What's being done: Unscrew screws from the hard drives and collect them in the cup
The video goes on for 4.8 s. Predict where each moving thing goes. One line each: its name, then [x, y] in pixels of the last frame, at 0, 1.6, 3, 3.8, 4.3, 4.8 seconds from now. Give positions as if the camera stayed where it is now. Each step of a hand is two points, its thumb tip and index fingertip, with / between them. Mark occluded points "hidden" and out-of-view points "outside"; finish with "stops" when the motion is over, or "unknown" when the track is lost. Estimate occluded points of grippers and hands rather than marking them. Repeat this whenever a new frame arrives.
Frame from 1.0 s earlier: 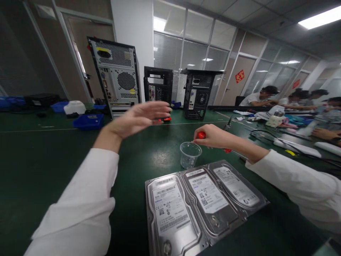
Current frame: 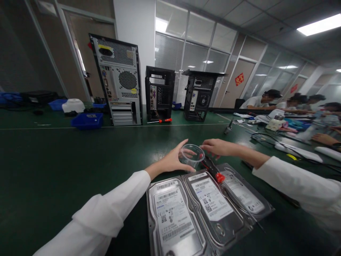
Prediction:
small metal screw: hidden hidden hidden [196, 200] [199, 205] [198, 190]
left hand: [194, 172]/[188, 139] [189, 170]/[197, 148] [190, 176]/[197, 154] stops

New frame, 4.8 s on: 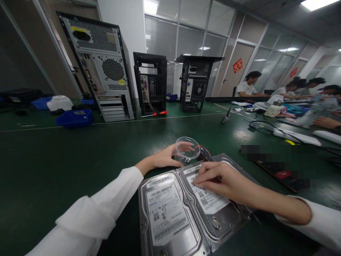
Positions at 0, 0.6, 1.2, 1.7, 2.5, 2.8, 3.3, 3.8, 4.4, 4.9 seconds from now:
small metal screw: [193, 183] [191, 191] [188, 199] [190, 198] [189, 198] [187, 196] [190, 199] stops
right hand: [198, 186]/[193, 188] [200, 190]/[194, 192] [190, 198]/[187, 201] [197, 200]/[187, 201] [195, 199]/[188, 199] [193, 197]/[187, 197] [198, 201]/[190, 201] [198, 202]/[191, 203] [199, 206]/[191, 211] [201, 206]/[189, 207]

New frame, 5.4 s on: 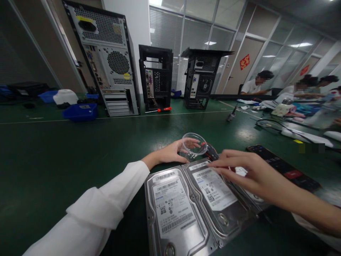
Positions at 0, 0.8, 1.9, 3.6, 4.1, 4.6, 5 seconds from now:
red and black screwdriver: [215, 156] [253, 129] [214, 142] [210, 162] [218, 158] [213, 155] [226, 156]
clear plastic cup: [193, 147] [194, 146] [198, 143] hidden [201, 139] [196, 141] [208, 142]
small metal screw: [196, 197] [196, 197] [197, 195] [197, 195] [199, 195] [204, 192] [204, 195]
left hand: [190, 164]/[200, 143] [191, 163]/[193, 135] [192, 162]/[197, 137] unknown
right hand: [217, 173]/[208, 169] [250, 127]/[239, 124] [209, 146]/[201, 127] [212, 170]/[206, 156] [245, 130]/[199, 125] [219, 128]/[234, 58] [210, 116]/[212, 110]

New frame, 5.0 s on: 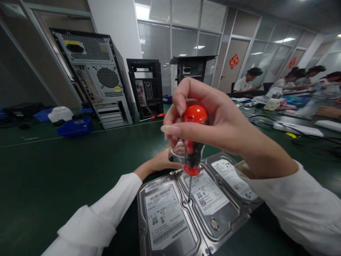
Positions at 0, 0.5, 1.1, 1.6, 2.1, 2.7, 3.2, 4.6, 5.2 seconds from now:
red and black screwdriver: [192, 164] [201, 174] [213, 188] [212, 183] hidden [203, 186] [200, 188] [212, 198] hidden
clear plastic cup: [179, 151] [209, 160] [195, 184] [195, 184] [195, 184] [195, 184] [195, 184] hidden hidden
small metal screw: [189, 202] [215, 227] hidden hidden hidden hidden hidden hidden hidden
left hand: [187, 169]/[190, 150] [179, 168]/[179, 138] [158, 166]/[163, 167] [158, 163]/[163, 169] [155, 159]/[163, 169] [157, 161]/[163, 170] [164, 177]/[165, 170] stops
right hand: [170, 130]/[172, 124] [185, 122]/[175, 122] [196, 110]/[200, 128] [198, 112]/[190, 119] unknown

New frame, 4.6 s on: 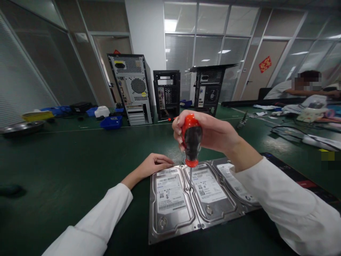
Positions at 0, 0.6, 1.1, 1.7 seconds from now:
right hand: [199, 117]/[181, 126] [187, 140]/[177, 130] [188, 129]/[176, 127] [188, 131]/[184, 124]

